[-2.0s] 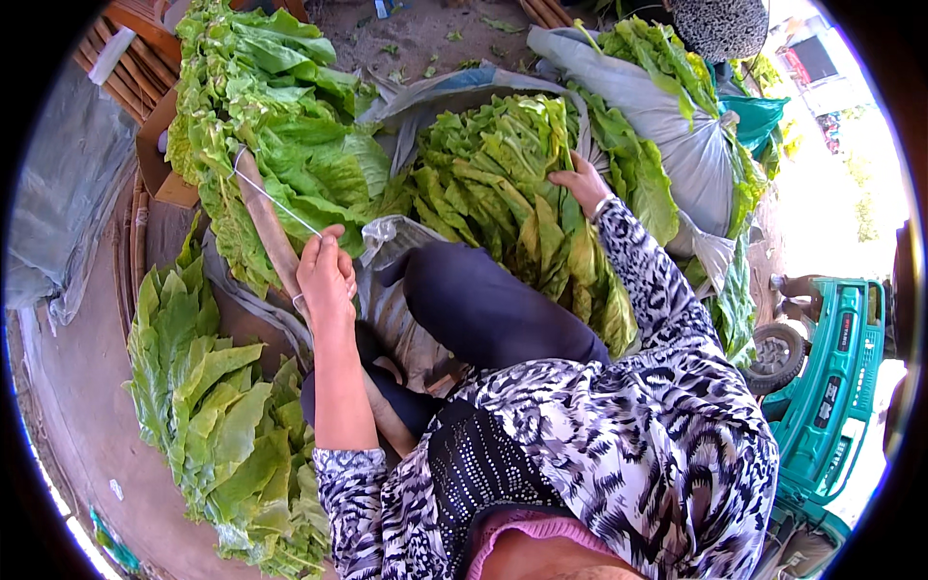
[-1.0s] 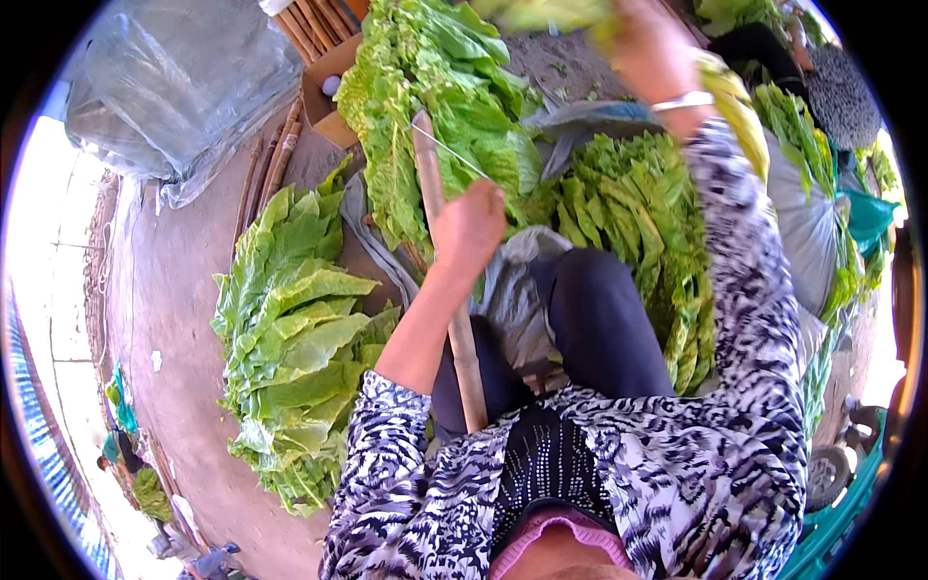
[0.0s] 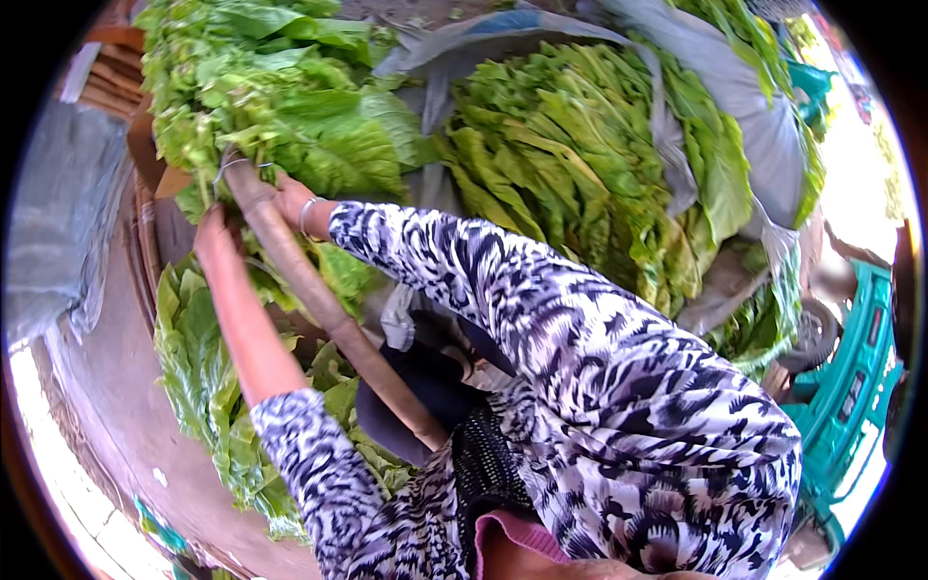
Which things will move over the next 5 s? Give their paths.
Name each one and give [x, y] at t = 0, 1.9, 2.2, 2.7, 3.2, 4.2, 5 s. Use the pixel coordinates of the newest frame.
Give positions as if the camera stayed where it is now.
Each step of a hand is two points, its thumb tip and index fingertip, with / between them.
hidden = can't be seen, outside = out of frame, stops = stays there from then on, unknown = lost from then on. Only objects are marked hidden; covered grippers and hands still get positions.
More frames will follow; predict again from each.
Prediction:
white string: [220, 177] [328, 183] [317, 194] [180, 246] [313, 222] [308, 199] [309, 194]
bunch of tobacco leaves: [304, 254] [254, 286] [254, 286] [254, 286] hidden hidden hidden
bunch of tobacco leaves: hidden [476, 246] [538, 238] [289, 141] [337, 227] [344, 208] [344, 208]
left hand: [205, 210]/[222, 211] [443, 207]/[435, 190] [430, 219]/[415, 206] [191, 292]/[198, 265] [347, 300]/[356, 305] [370, 221]/[386, 225] [371, 207]/[384, 215]
right hand: [252, 208]/[263, 190] [462, 227]/[461, 198] [495, 184]/[504, 151] [298, 107]/[315, 92] [324, 220]/[320, 213] [475, 135]/[488, 114] [517, 171]/[515, 154]

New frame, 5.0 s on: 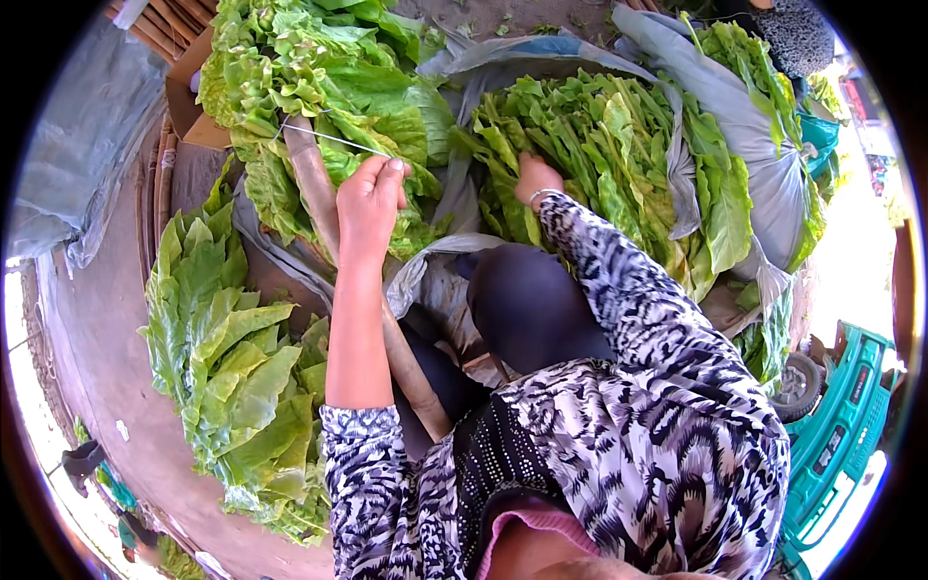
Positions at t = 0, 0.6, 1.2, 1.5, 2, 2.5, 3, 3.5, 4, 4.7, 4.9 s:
white string: [341, 141] [338, 137] [332, 134] [332, 137] [332, 139] [334, 146] [299, 133] [254, 119] [269, 161] [292, 219] [331, 212]
large stack of tobacco leaves: [529, 181] [709, 166] [716, 234] [724, 244] [738, 251] stops
small bunch of tobacco leaves: hidden hidden hidden [688, 215] [669, 183] [725, 164] [752, 78] [381, 36] [315, 233] hidden hidden
small bunch of tobacco leaves: hidden hidden hidden hidden hidden hidden hidden hidden hidden [729, 184] [770, 208]
left hand: [397, 164]/[406, 176] [386, 152]/[394, 159] [374, 151]/[382, 157] [372, 151]/[380, 157] [374, 156]/[382, 162] [364, 163]/[376, 167] [385, 179]/[381, 180] [220, 106]/[235, 110] [253, 192]/[266, 195] [282, 272]/[312, 275] [346, 255]/[374, 263]
right hand: [527, 176]/[528, 161] [742, 162]/[745, 132] [761, 221]/[764, 195] [737, 205]/[747, 187] [644, 154]/[640, 142] [728, 159]/[735, 153] [747, 79]/[742, 57] [356, 123]/[345, 115] [288, 174]/[287, 170] [703, 164]/[701, 149] [778, 146]/[784, 138]

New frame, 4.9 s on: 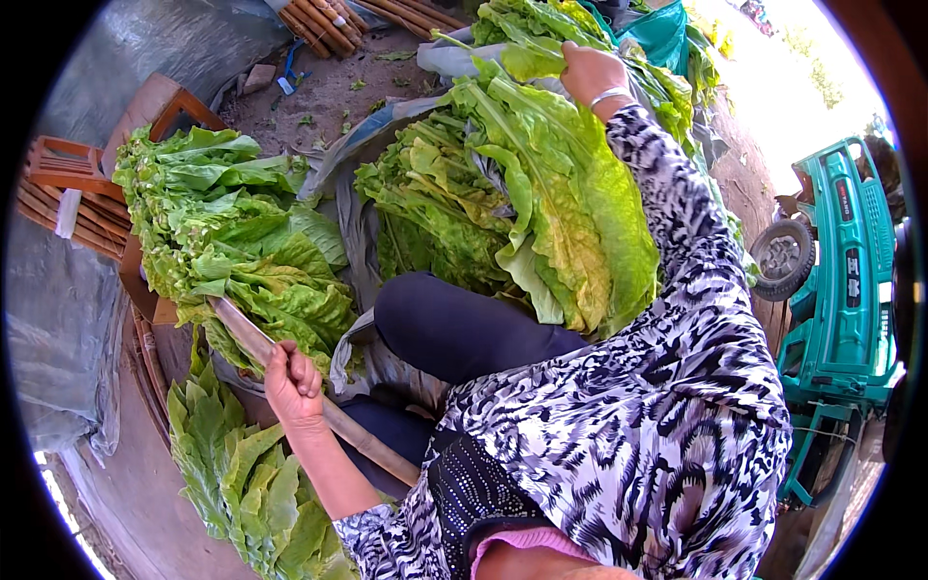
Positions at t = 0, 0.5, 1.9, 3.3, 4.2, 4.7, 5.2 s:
white string: [251, 323] [260, 321] [254, 403] [334, 442] [239, 324] [377, 551] [408, 461]
small bunch of tobacco leaves: [594, 123] [571, 123] [275, 298] hidden hidden hidden hidden
left hand: [271, 346]/[289, 345] [290, 346]/[307, 343] [210, 314]/[217, 316] [377, 464]/[373, 462] unknown
right hand: [562, 70]/[565, 59] [540, 97]/[543, 83] [276, 319]/[272, 310] [310, 431]/[309, 438] [251, 305]/[238, 319] [311, 451]/[324, 464] [266, 351]/[278, 354]

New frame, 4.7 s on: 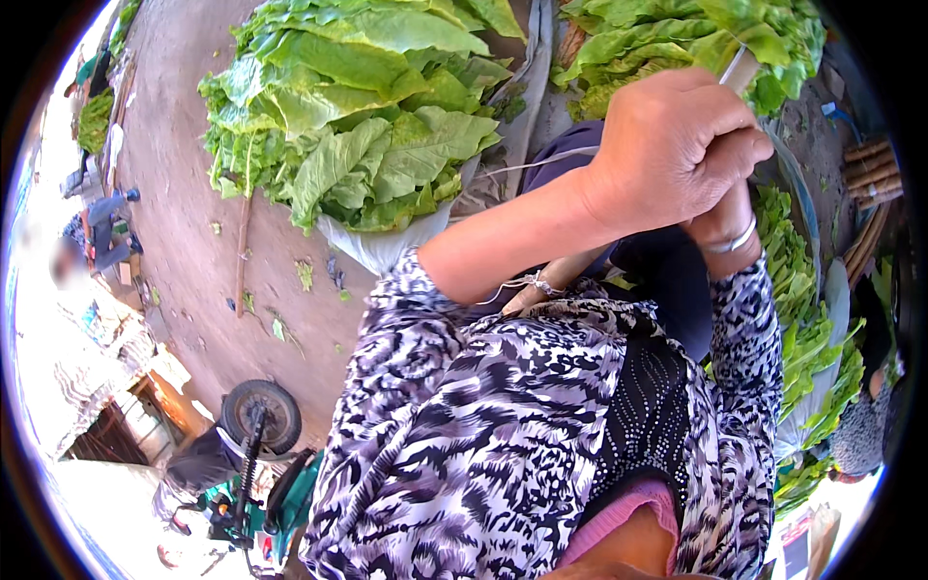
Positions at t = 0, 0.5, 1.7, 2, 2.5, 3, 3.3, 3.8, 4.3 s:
white string: [529, 164] [631, 215] [658, 217] [676, 223] [599, 189] [537, 201] [509, 251] [509, 268] [486, 327]
white plastic sack: [384, 244] [384, 244] [374, 247] [377, 184] [352, 206] [392, 179] stops
left hand: [759, 136]/[758, 131] [441, 208]/[465, 209] [427, 175]/[431, 181] [416, 152]/[427, 160] [379, 195]/[381, 196] [240, 255]/[253, 235] [272, 307]/[275, 298] [319, 376]/[324, 376] [268, 421]/[273, 425]
right hand: [703, 121]/[670, 122] [872, 224]/[868, 231] unknown

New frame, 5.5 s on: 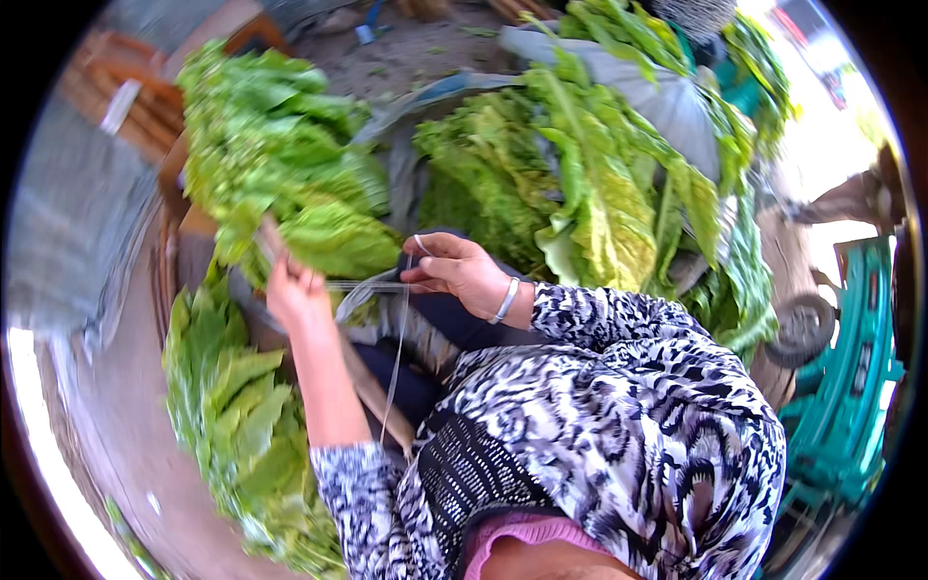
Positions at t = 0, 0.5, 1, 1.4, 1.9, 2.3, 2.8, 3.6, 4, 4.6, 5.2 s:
white string: [370, 287] [283, 272] [308, 281] [273, 222] [291, 214] [268, 254] [260, 257] [315, 269] [318, 261] [370, 331] [294, 278]
bunch of yellow-green tobacco leaves: [594, 196] [590, 192] [604, 185] [434, 245] [341, 86] [339, 222] [298, 288] [305, 263] [305, 263] hidden hidden
bunch of green tobacco leaves: hidden hidden hidden hidden hidden hidden [591, 219] [593, 201] [581, 186] [412, 241] [447, 175]
left hand: [277, 256]/[284, 253] [302, 317]/[317, 307] [332, 300]/[343, 292] [369, 209]/[376, 211] [352, 205]/[350, 211] [256, 273]/[264, 281] [256, 275]/[265, 282] [335, 303]/[350, 311] [349, 295]/[362, 304] [322, 256]/[329, 260] [303, 339]/[315, 342]
right hand: [426, 258]/[411, 245] [569, 126]/[586, 114] [578, 95]/[574, 91] [426, 231]/[417, 205] [292, 147]/[278, 145] [325, 214]/[319, 204] [289, 255]/[298, 247] [594, 100]/[593, 94] [554, 124]/[566, 120] [392, 262]/[365, 225] [362, 231]/[354, 221]

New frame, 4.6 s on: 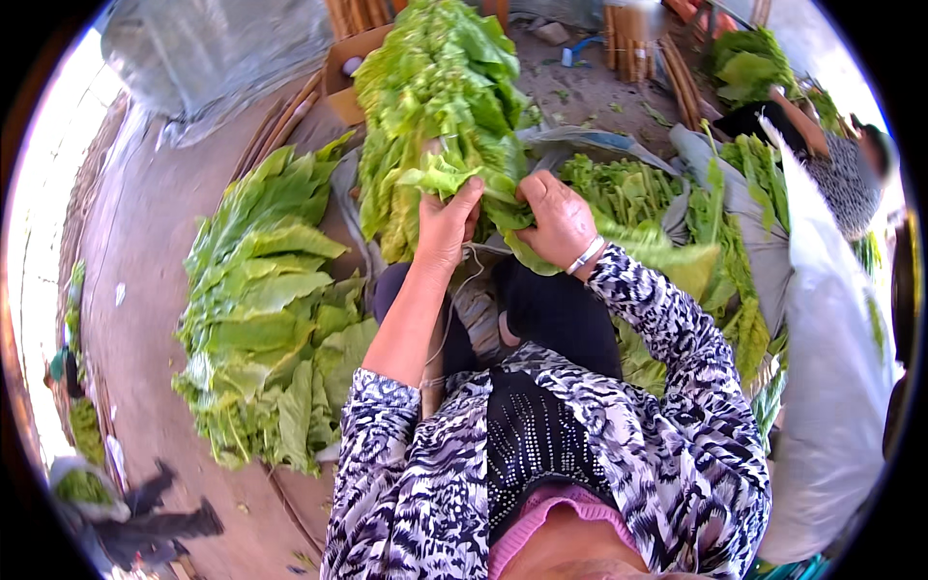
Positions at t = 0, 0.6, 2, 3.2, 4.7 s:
white string: [467, 268] [416, 192] [440, 186] [477, 193] [448, 281]
bunch of green tobacco leaves: [544, 225] [582, 200] hidden hidden hidden
long green tobacco leaf: hidden hidden [690, 288] [574, 272] [592, 192]
left hand: [475, 185]/[473, 193] [388, 243]/[395, 253] [449, 212]/[461, 214] [514, 221]/[517, 230] [438, 98]/[457, 113]
right hand: [522, 229]/[524, 188] [490, 196]/[486, 185] [714, 235]/[722, 234] [646, 234]/[658, 218] [769, 348]/[791, 349]

